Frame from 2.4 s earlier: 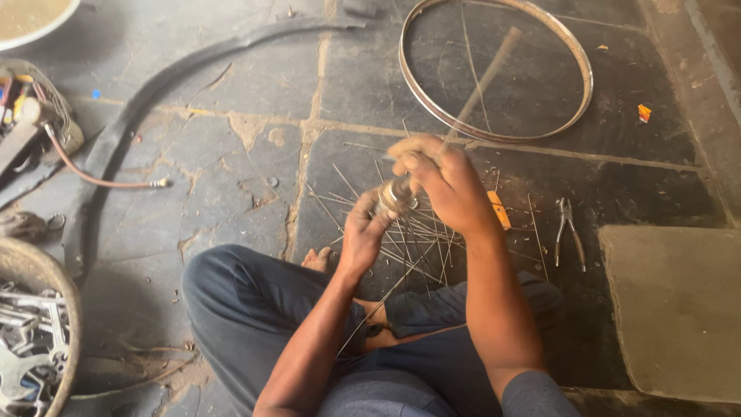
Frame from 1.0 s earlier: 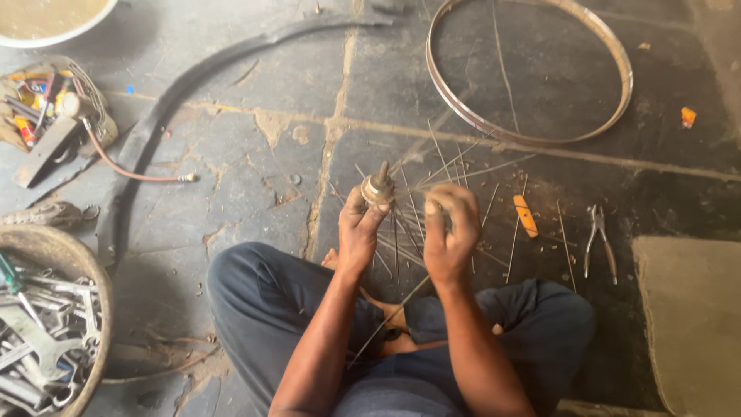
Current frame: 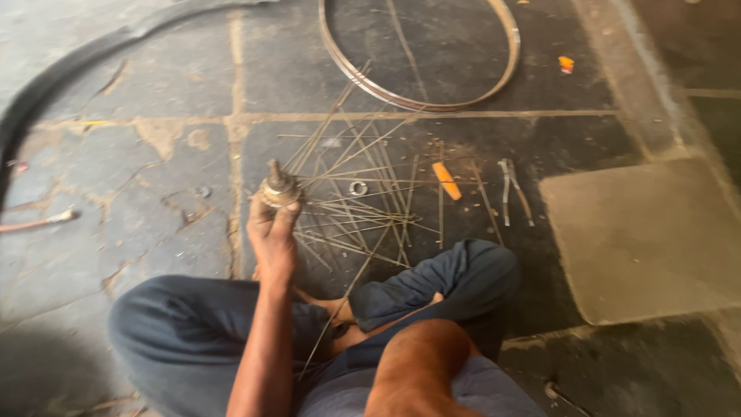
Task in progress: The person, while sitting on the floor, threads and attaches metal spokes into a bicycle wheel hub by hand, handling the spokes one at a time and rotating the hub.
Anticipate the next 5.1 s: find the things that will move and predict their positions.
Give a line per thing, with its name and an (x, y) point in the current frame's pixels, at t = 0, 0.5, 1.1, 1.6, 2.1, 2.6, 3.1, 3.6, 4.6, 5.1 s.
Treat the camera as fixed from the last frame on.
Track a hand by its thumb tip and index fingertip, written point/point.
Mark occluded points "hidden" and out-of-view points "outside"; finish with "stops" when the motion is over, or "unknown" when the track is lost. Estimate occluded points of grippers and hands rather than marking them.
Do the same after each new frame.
metal bicycle wheel hub with spokes: (279, 191) (284, 192) (273, 194) (278, 191) (295, 195) (254, 195) (198, 201) (253, 205) (317, 217) (327, 219)
left hand: (294, 203)/(283, 180) (296, 204)/(286, 184) (287, 205)/(274, 181) (290, 199)/(276, 180) (310, 207)/(294, 185) (274, 204)/(258, 183) (225, 203)/(214, 194) (281, 212)/(272, 196) (327, 227)/(324, 213) (344, 234)/(335, 206)

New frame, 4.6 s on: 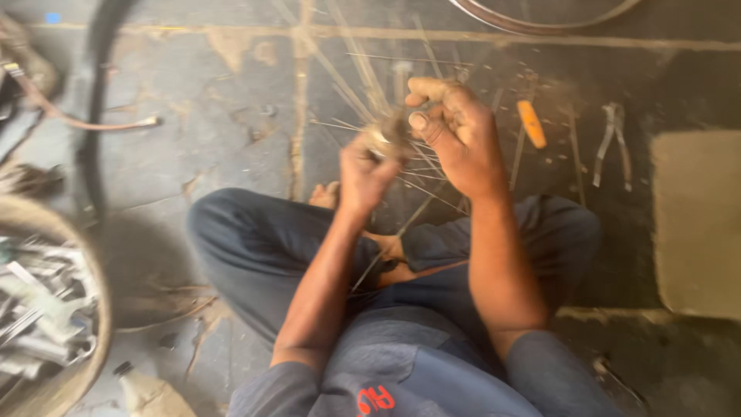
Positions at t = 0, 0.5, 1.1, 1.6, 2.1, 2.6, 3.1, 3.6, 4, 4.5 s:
metal bicycle wheel hub with spokes: (388, 139) (400, 143) (409, 152) (398, 144) (387, 131) (391, 135) (393, 142) (379, 140) (363, 128) (390, 132)
thin metal spoke: hidden (425, 92) (540, 27) (638, 48) (544, 120) stops
left hand: (397, 152)/(396, 135) (415, 163)/(410, 129) (426, 176)/(424, 142) (416, 166)/(409, 136) (405, 154)/(398, 123) (407, 159)/(400, 125) (411, 165)/(403, 140) (396, 156)/(387, 128) (378, 142)/(366, 112) (389, 148)/(387, 115)
right hand: (419, 117)/(415, 100) (445, 77)/(440, 71) outside/(562, 4) outside (476, 103)/(470, 100) (470, 112)/(449, 121) (479, 115)/(457, 95) (479, 117)/(464, 122) (466, 115)/(455, 118) (434, 101)/(435, 106)

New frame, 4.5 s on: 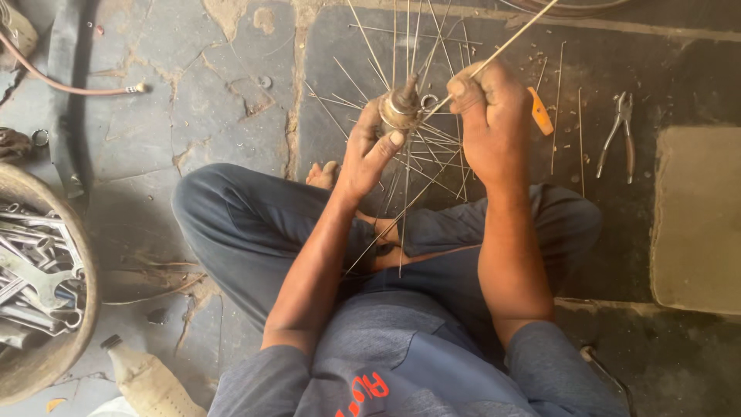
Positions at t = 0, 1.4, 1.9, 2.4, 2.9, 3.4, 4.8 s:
metal bicycle wheel hub with spokes: (401, 110) (358, 107) (329, 98) (241, 90) (288, 97) (364, 108) (374, 108)
left hand: (398, 128)/(398, 90) (374, 127)/(367, 92) (351, 124)/(342, 83) (280, 112)/(265, 70) (326, 121)/(313, 72) (378, 130)/(370, 89) (392, 138)/(382, 98)
right hand: (449, 79)/(451, 85) (389, 146)/(386, 143) (393, 171)/(393, 167) (476, 134)/(486, 129) (536, 102)/(528, 91) (379, 183)/(415, 105) (393, 163)/(394, 139)

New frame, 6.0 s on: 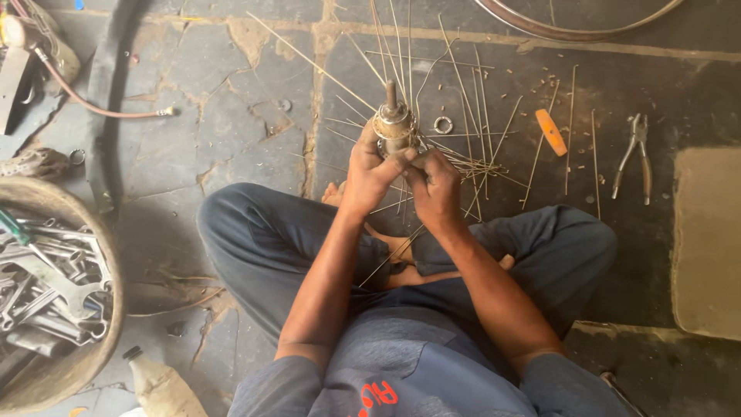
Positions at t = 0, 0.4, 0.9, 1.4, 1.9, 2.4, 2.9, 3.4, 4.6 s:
metal bicycle wheel hub with spokes: (394, 124) (369, 114) (370, 119) (365, 122) (321, 113) (346, 113) (342, 127) (424, 155) (397, 145)
left hand: (407, 151)/(397, 115) (394, 138)/(381, 111) (393, 144)/(382, 114) (386, 136)/(380, 118) (354, 129)/(334, 106) (371, 132)/(364, 116) (371, 138)/(363, 127) (439, 179)/(434, 156) (414, 164)/(408, 144)
right hand: (404, 167)/(408, 161) (399, 177)/(396, 172) (402, 167)/(397, 165) (395, 170)/(391, 162) (394, 179)/(391, 174) (388, 169)/(384, 168) (420, 153)/(417, 142) (464, 145)/(463, 148) (691, 160)/(711, 104)

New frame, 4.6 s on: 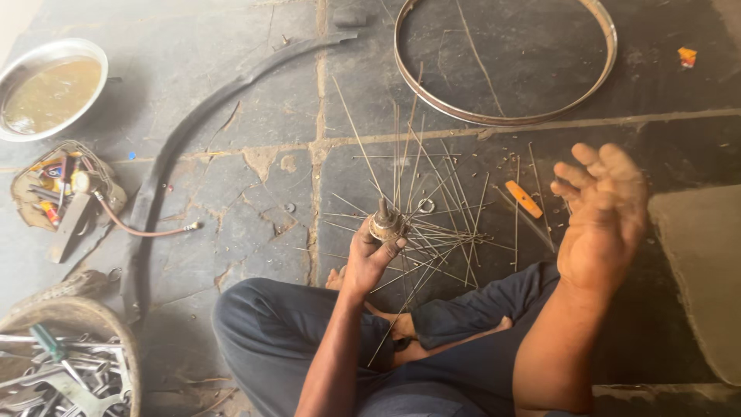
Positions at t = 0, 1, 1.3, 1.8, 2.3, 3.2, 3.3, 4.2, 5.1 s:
metal bicycle wheel hub with spokes: (387, 226) (360, 220) (339, 216) (322, 214) (354, 226) (418, 246) (418, 247) (442, 254) (430, 243)
thin metal spoke: (527, 220) (498, 232) stops
thin metal spoke: hidden hidden hidden hidden hidden (437, 239) (439, 239) (654, 279) (508, 270)
thin metal spoke: hidden hidden hidden hidden hidden hidden hidden (491, 258) (545, 235)
left hand: (403, 241)/(396, 224) (382, 234)/(383, 220) (367, 223)/(369, 208) (342, 224)/(336, 200) (382, 237)/(383, 228) (430, 270)/(427, 251) (431, 269)/(426, 251) (442, 276)/(444, 257) (434, 264)/(429, 238)
right hand: (604, 200)/(612, 158) (398, 250)/(397, 239) (414, 235)/(419, 229) (407, 244)/(406, 249) (391, 245)/(392, 252) (432, 233)/(430, 226) (436, 240)/(431, 229) outside (577, 224)/(565, 237)

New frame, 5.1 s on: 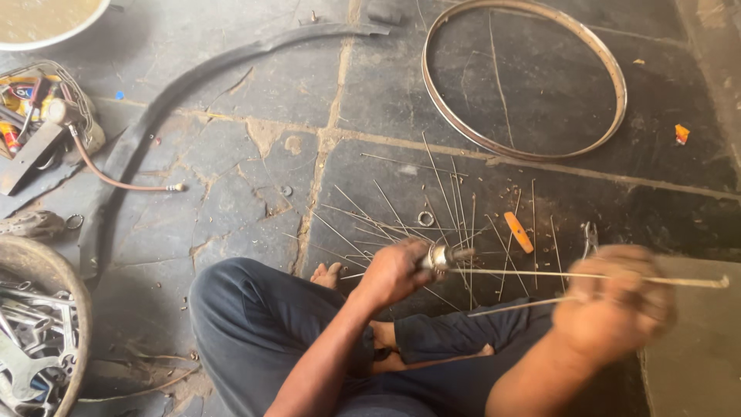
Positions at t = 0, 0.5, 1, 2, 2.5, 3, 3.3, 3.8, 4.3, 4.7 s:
metal bicycle wheel hub with spokes: (438, 258) (443, 262) (396, 232) (406, 247) (405, 245) (372, 222) (403, 244) (414, 250) (402, 237) (398, 244)
thin metal spoke: (579, 276) (594, 280) hidden hidden hidden hidden hidden hidden hidden hidden
left hand: (439, 280)/(438, 254) (442, 283)/(436, 261) (407, 248)/(400, 222) (411, 270)/(416, 239) (412, 260)/(413, 231) (382, 236)/(383, 219) (408, 261)/(411, 245) (417, 265)/(421, 244) (411, 255)/(408, 235) (410, 258)/(407, 235)
right hand: (619, 272)/(595, 282) (699, 289)/(659, 290) (561, 224)/(565, 218) (477, 224)/(446, 208) (482, 229)/(472, 220) (618, 234)/(574, 183) (592, 234)/(566, 180) (670, 146)/(604, 93) (461, 220)/(454, 200) (476, 241)/(476, 168)

